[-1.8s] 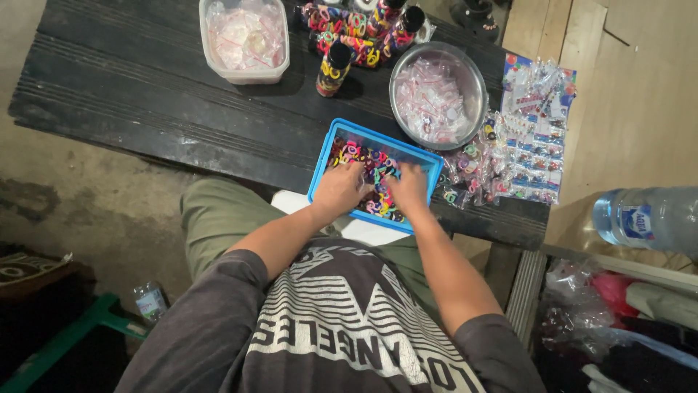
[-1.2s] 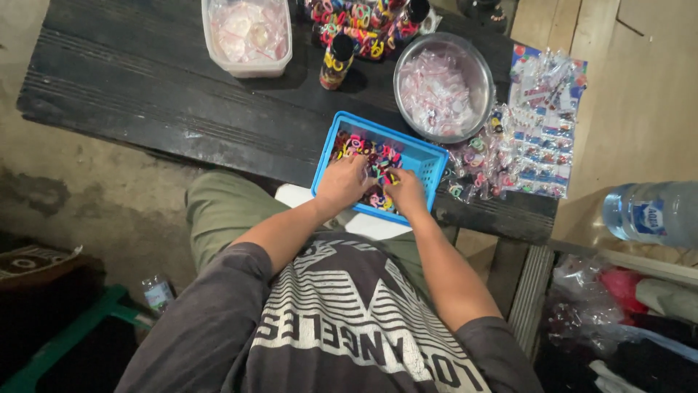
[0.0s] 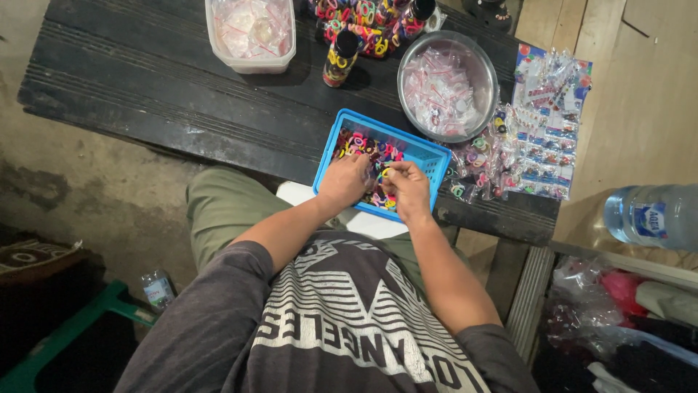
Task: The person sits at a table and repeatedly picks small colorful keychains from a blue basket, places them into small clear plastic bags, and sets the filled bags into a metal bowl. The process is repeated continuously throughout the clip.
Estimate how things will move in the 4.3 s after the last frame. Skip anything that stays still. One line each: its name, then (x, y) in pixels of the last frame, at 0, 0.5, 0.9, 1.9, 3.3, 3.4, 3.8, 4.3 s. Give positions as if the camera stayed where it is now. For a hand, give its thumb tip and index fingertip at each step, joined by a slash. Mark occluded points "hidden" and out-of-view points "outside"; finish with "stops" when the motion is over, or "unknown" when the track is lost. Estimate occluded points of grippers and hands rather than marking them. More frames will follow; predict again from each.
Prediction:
right hand: (389, 172)/(391, 166) (374, 175)/(371, 176) (375, 196)/(372, 195) (392, 178)/(388, 168) (386, 174)/(387, 173) (386, 175)/(386, 173) (369, 184)/(366, 184) (375, 180)/(373, 185)

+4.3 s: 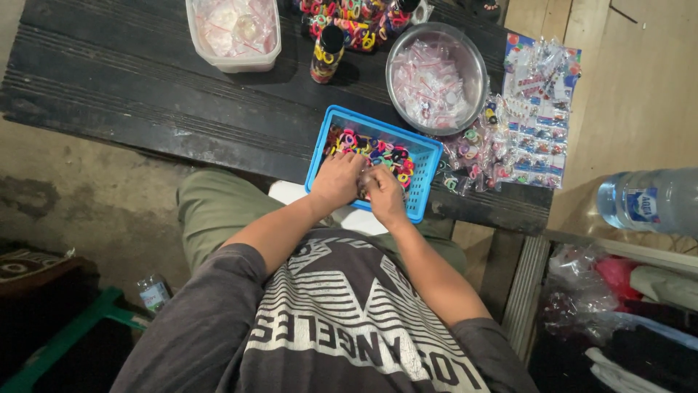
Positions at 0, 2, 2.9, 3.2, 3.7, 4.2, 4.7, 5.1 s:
small clear plastic bag: (364, 182) (372, 169) (369, 173) (371, 169) (369, 168) (368, 165) (370, 166) (370, 170)
left hand: (360, 175)/(358, 168) (487, 318)/(505, 312) (369, 179)/(363, 164) (369, 174)/(360, 161) (370, 171)/(359, 160) (373, 176)/(359, 158) (368, 174)/(359, 160) (368, 180)/(363, 161)
right hand: (366, 177)/(364, 182) (384, 173)/(384, 181) (367, 173)/(364, 175) (381, 166)/(379, 159) (372, 174)/(371, 164) (375, 173)/(370, 164) (381, 166)/(381, 159) (373, 170)/(374, 162)

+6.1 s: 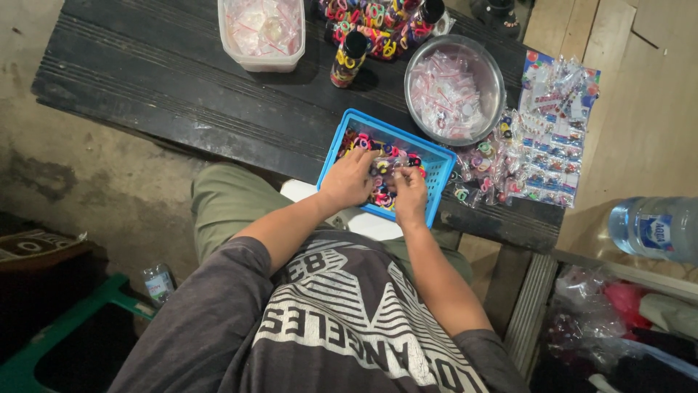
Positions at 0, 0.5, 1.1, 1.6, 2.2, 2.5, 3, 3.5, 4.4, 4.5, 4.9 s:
small clear plastic bag: (384, 169) (378, 180) (403, 173) (499, 196) hidden hidden hidden hidden hidden hidden hidden
small clear plastic bag: hidden hidden hidden hidden hidden hidden (444, 119) (431, 125) (461, 130) (445, 138) (380, 172)
left hand: (370, 181)/(379, 154) (374, 180)/(368, 175) (381, 184)/(376, 171) (382, 183)/(377, 173) (379, 181)/(375, 172) (377, 182)/(372, 173) (375, 179)/(371, 172) (376, 180)/(370, 173) (379, 180)/(373, 169) (383, 182)/(377, 166) (388, 183)/(388, 161)
right hand: (398, 173)/(396, 171) (380, 187)/(383, 180) (413, 177)/(413, 173) (497, 202)/(501, 197) (446, 134)/(450, 123) (429, 130)/(432, 127) (438, 126)/(444, 117) (422, 125)/(431, 125) (460, 132)/(468, 127) (439, 145)/(445, 141) (378, 179)/(372, 171)

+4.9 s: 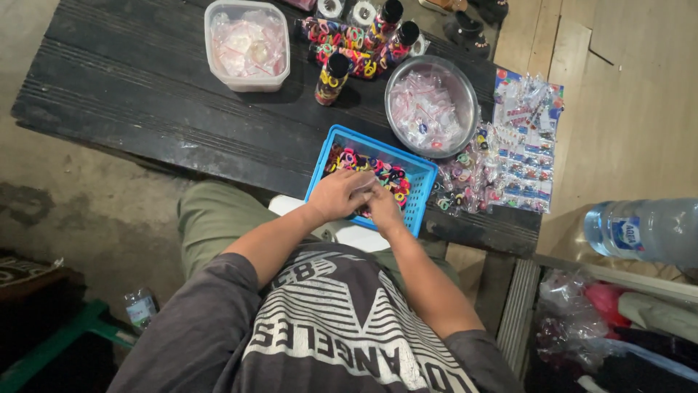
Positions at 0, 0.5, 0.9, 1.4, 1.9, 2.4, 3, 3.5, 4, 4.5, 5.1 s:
left hand: (372, 197)/(371, 176) (357, 186)/(367, 172) (359, 197)/(364, 181) (366, 201)/(355, 184) (358, 196)/(354, 184) (360, 199)/(356, 186) (366, 203)/(354, 187) (360, 200)/(356, 185) (362, 192)/(358, 187) (360, 196)/(355, 188) (367, 193)/(357, 178)
right hand: (363, 193)/(356, 186) (374, 186)/(368, 191) (367, 193)/(364, 196) (371, 191)/(368, 188) (352, 199)/(352, 196) (360, 196)/(358, 199) (371, 201)/(377, 192) (379, 196)/(381, 191) (362, 198)/(362, 193) (354, 203)/(354, 194) (380, 188)/(380, 177)

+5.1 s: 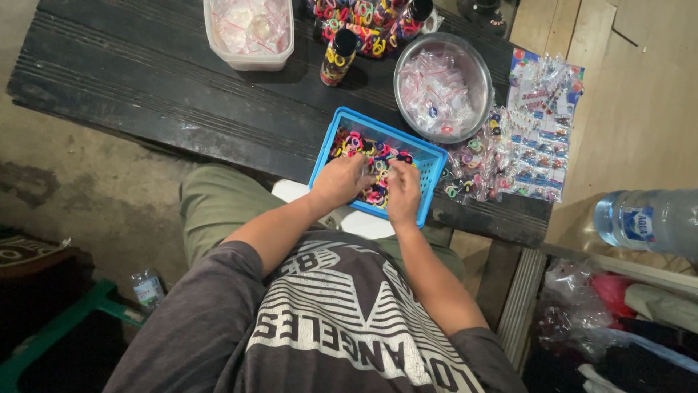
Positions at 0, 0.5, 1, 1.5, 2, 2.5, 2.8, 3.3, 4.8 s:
right hand: (388, 176)/(387, 165) (384, 179)/(386, 171) (384, 179)/(386, 170) (366, 185)/(365, 183) (368, 188)/(364, 181) (366, 189)/(360, 184) (365, 192)/(358, 188) (380, 181)/(387, 159) (385, 177)/(389, 169)

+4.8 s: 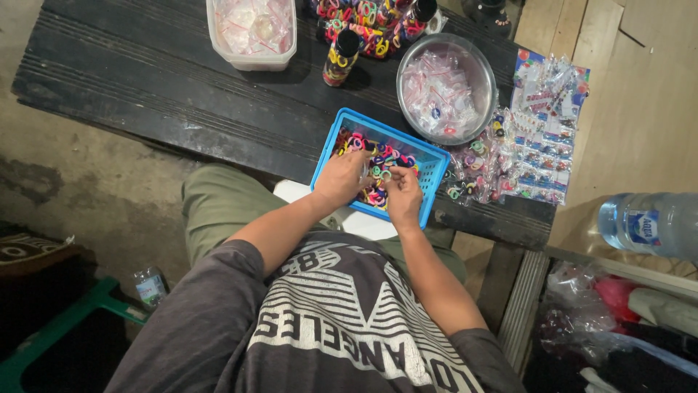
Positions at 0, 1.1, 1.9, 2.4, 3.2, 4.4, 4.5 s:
left hand: (372, 182)/(368, 159) (368, 179)/(365, 172) (373, 168)/(365, 152) (369, 162)/(364, 150) (371, 165)/(363, 150) (374, 179)/(366, 158) (374, 181)/(367, 159)
right hand: (388, 177)/(391, 169) (369, 191)/(361, 184) (367, 183)/(369, 171) (356, 194)/(356, 195) (378, 177)/(375, 168) (386, 171)/(385, 165) (388, 171)/(385, 166)

